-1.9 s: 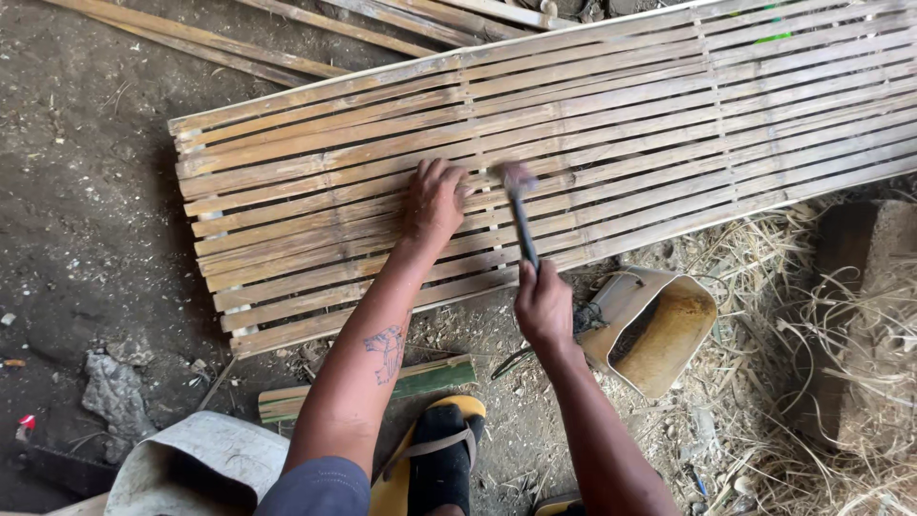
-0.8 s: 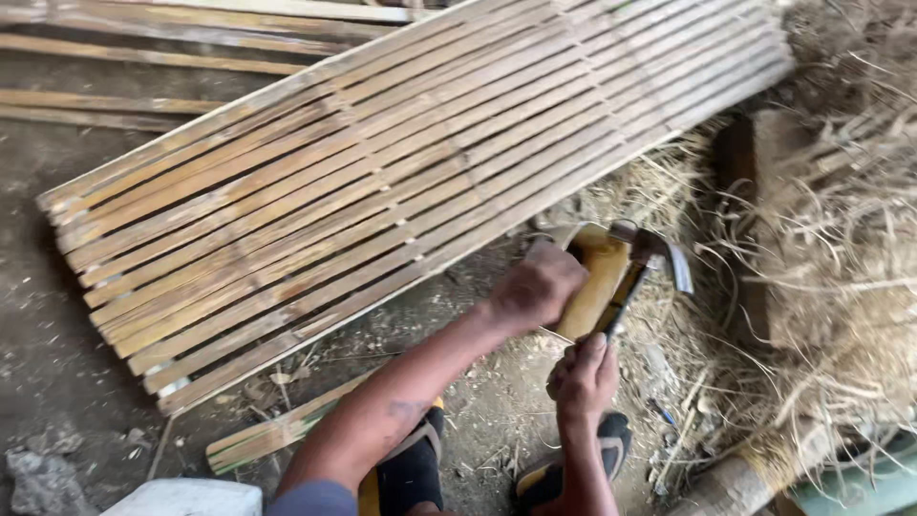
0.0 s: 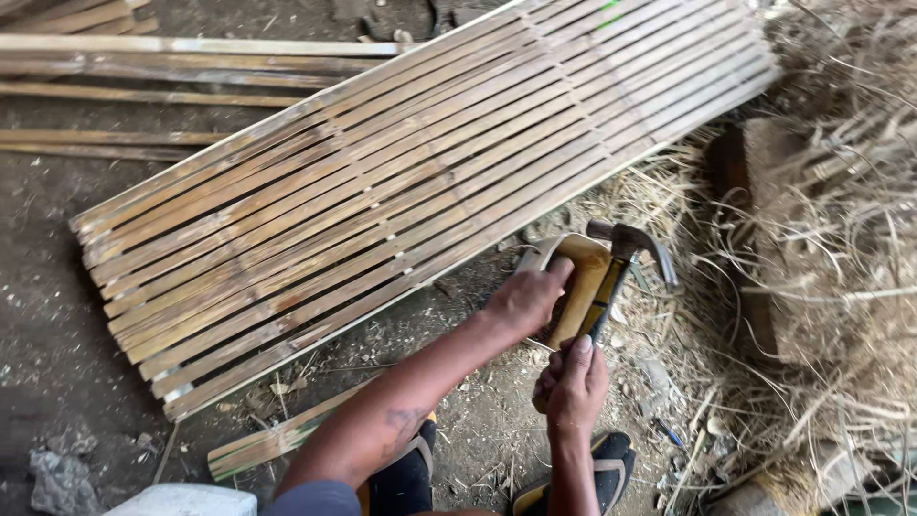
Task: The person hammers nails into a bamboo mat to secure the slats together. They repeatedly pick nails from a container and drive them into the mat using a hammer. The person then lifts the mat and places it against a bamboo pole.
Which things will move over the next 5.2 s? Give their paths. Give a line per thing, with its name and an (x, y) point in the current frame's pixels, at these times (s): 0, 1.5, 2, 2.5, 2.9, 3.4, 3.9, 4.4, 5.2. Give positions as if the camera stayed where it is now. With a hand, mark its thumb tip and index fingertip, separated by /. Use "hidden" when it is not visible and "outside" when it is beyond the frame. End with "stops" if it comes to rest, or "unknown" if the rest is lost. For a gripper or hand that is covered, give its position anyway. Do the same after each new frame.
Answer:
claw hammer with yellow and black handle: (609, 284) (368, 142) (316, 103) (348, 130) (349, 139) (347, 96) (484, 219) (604, 288) (489, 239)
left hand: (548, 286)/(553, 280) (325, 142)/(317, 133) (319, 147)/(315, 136) (317, 153)/(320, 144) (321, 146)/(293, 121) (322, 148)/(293, 119) (395, 190)/(395, 167) (527, 305)/(528, 304) (399, 227)/(403, 240)
right hand: (582, 339)/(562, 350) (383, 187)/(394, 212) (331, 173)/(356, 186) (349, 160)/(362, 175) (368, 183)/(388, 198) (351, 156)/(360, 172) (478, 267)/(470, 287) (575, 334)/(554, 344) (482, 295)/(469, 315)

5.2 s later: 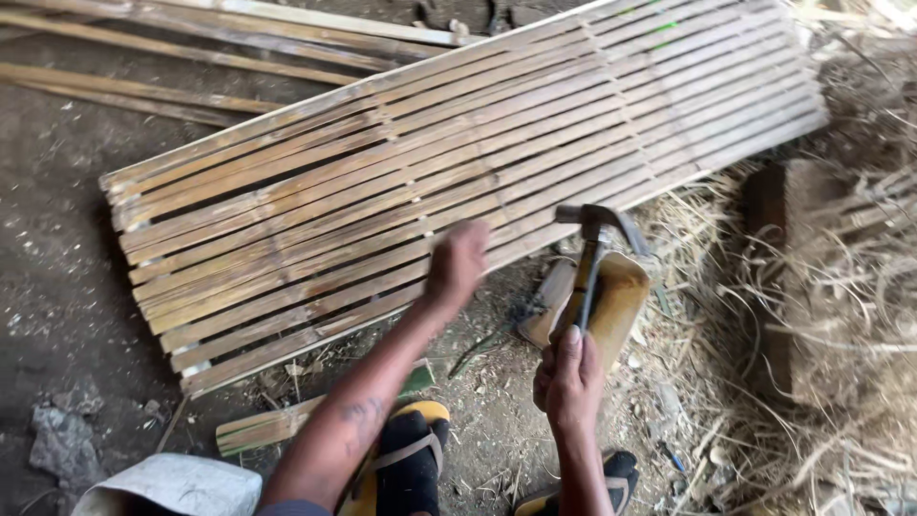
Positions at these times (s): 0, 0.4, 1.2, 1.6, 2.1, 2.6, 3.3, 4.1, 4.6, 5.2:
claw hammer with yellow and black handle: (587, 271) (442, 182) (446, 179) (467, 106) (498, 103) (529, 243) (680, 336) (592, 269) (413, 172) (430, 152)
left hand: (475, 241)/(477, 255) (387, 148)/(389, 145) (379, 153)/(374, 146) (379, 153)/(378, 148) (382, 157)/(382, 153) (451, 202)/(457, 195) (580, 330)/(579, 328) (568, 285)/(571, 282) (360, 149)/(362, 143) (383, 150)/(385, 145)
right hand: (575, 328)/(556, 346) (454, 230)/(458, 260) (458, 220)/(469, 244) (465, 210)/(463, 223) (457, 200)/(447, 202) (518, 294)/(509, 311) (657, 382)/(628, 391) (577, 339)/(553, 349) (430, 214)/(445, 233) (426, 196)/(436, 221)

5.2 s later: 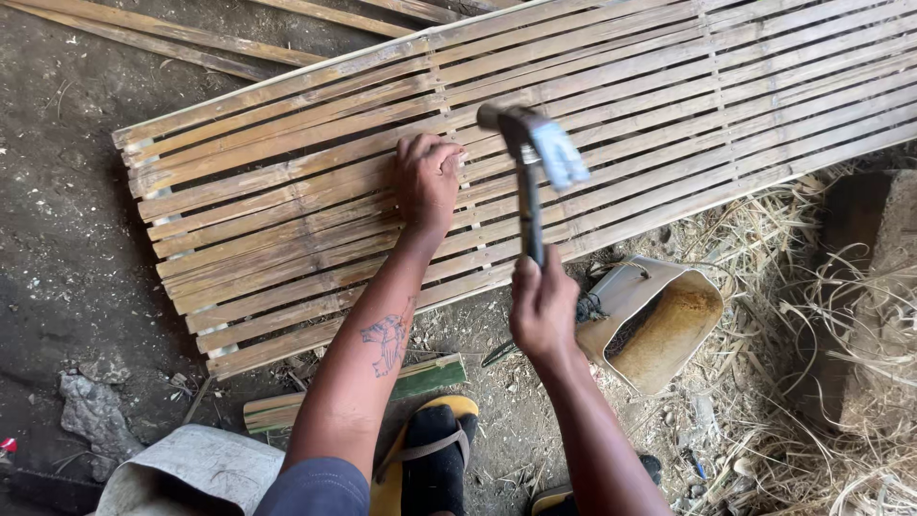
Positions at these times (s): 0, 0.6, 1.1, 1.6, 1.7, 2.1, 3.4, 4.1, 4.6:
claw hammer with yellow and black handle: (529, 193) (527, 208) (763, 210) (605, 221) (499, 197) (701, 366) (265, 362) (240, 289) (211, 362)
yellow-stained plastic nail container: (653, 322) (653, 322) (653, 322) (653, 322) (653, 322) (649, 317) (83, 368) (4, 381) (4, 381)
left hand: (454, 158)/(457, 153) (437, 170)/(428, 156) (434, 166)/(430, 164) (437, 168)/(429, 161) (437, 169)/(430, 163) (622, 323)/(603, 283) (107, 382)/(97, 375) (107, 345)/(106, 346) (42, 360)/(22, 355)
right hand: (521, 250)/(523, 271) (534, 247)/(514, 264) (620, 308)/(587, 295) (538, 260)/(523, 252) (511, 245)/(513, 262) (662, 408)/(635, 414) (306, 395)/(325, 412) (280, 307)/(288, 298) (233, 421)/(254, 408)

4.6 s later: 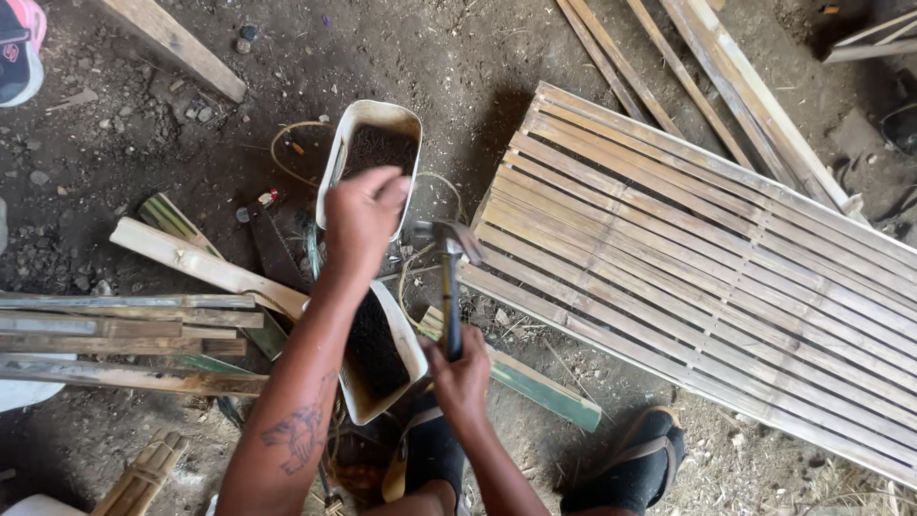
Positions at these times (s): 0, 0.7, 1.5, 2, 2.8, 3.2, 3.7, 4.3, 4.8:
claw hammer with yellow and black handle: (451, 287) (530, 290) (549, 303) (528, 310) (559, 294) (539, 283) (525, 323) (491, 291) (527, 295)
left hand: (408, 186)/(399, 171) (476, 251)/(479, 242) (523, 321)/(534, 281) (522, 309)/(543, 280) (520, 302)/(543, 276) (516, 301)/(543, 276) (486, 291)/(499, 286) (404, 199)/(404, 196) (485, 241)/(485, 239)
right hand: (420, 339)/(440, 346) (534, 344)/(538, 355) (552, 358)/(552, 377) (533, 356)/(540, 365) (545, 373)/(542, 366) (542, 345)/(538, 351) (532, 370)/(529, 381) (493, 347)/(487, 366) (523, 348)/(530, 359)

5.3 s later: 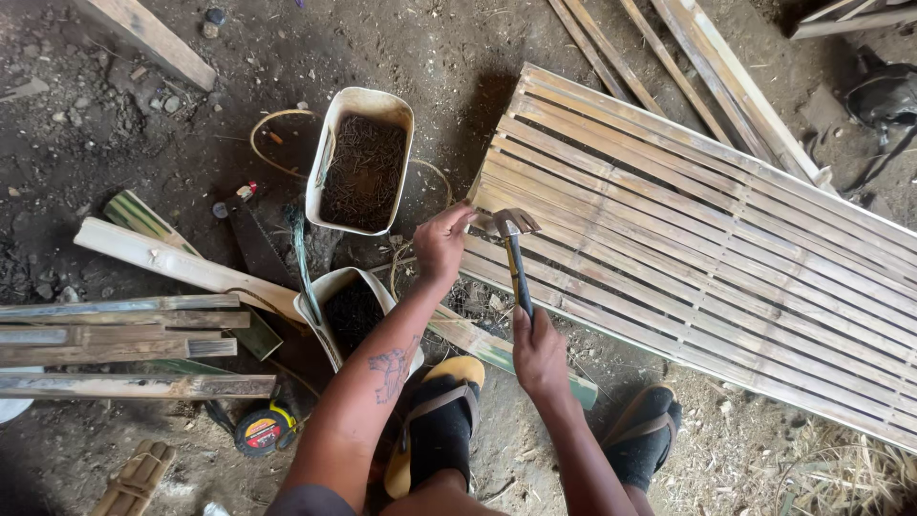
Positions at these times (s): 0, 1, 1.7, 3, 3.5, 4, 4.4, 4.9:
claw hammer with yellow and black handle: (516, 261) (528, 266) (554, 277) (533, 264) (514, 243) (518, 248) (531, 240) (541, 255)
left hand: (464, 216)/(468, 210) (502, 295)/(520, 244) (494, 272)/(522, 235) (364, 182)/(371, 179) (415, 169)/(409, 177) (474, 199)/(475, 194) (474, 200)/(477, 195) (474, 205)/(471, 199)
right hand: (521, 308)/(521, 330) (529, 319)/(529, 337) (518, 323)/(512, 309) (539, 320)/(526, 337) (520, 287)/(523, 310) (523, 293)/(526, 317) (534, 297)/(528, 321) (546, 301)/(540, 326)

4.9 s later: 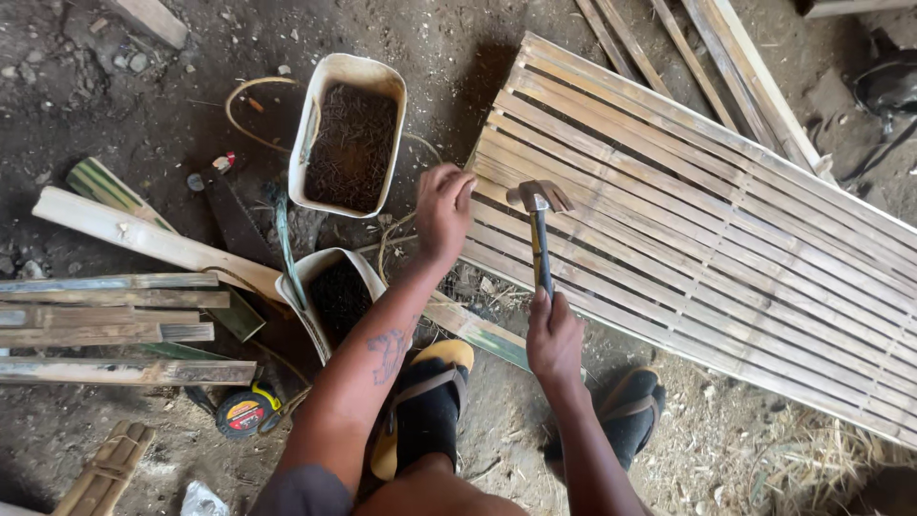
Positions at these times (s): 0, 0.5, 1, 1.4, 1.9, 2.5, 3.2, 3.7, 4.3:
claw hammer with yellow and black handle: (540, 238) (557, 226) (539, 220) (532, 226) (534, 233) (533, 217) (508, 203) (504, 218) (569, 125)
left hand: (472, 181)/(470, 175) (504, 290)/(523, 214) (499, 276)/(540, 219) (493, 268)/(536, 217) (502, 281)/(530, 206) (501, 280)/(524, 203) (415, 169)/(418, 151) (389, 152)/(392, 157) (481, 78)/(487, 67)
right hand: (542, 287)/(535, 312) (560, 281)/(543, 310) (549, 269)/(544, 301) (538, 281)/(525, 310) (539, 285)/(522, 310) (527, 286)/(518, 297) (517, 245)/(523, 268) (510, 276)/(498, 300) (568, 183)/(568, 207)

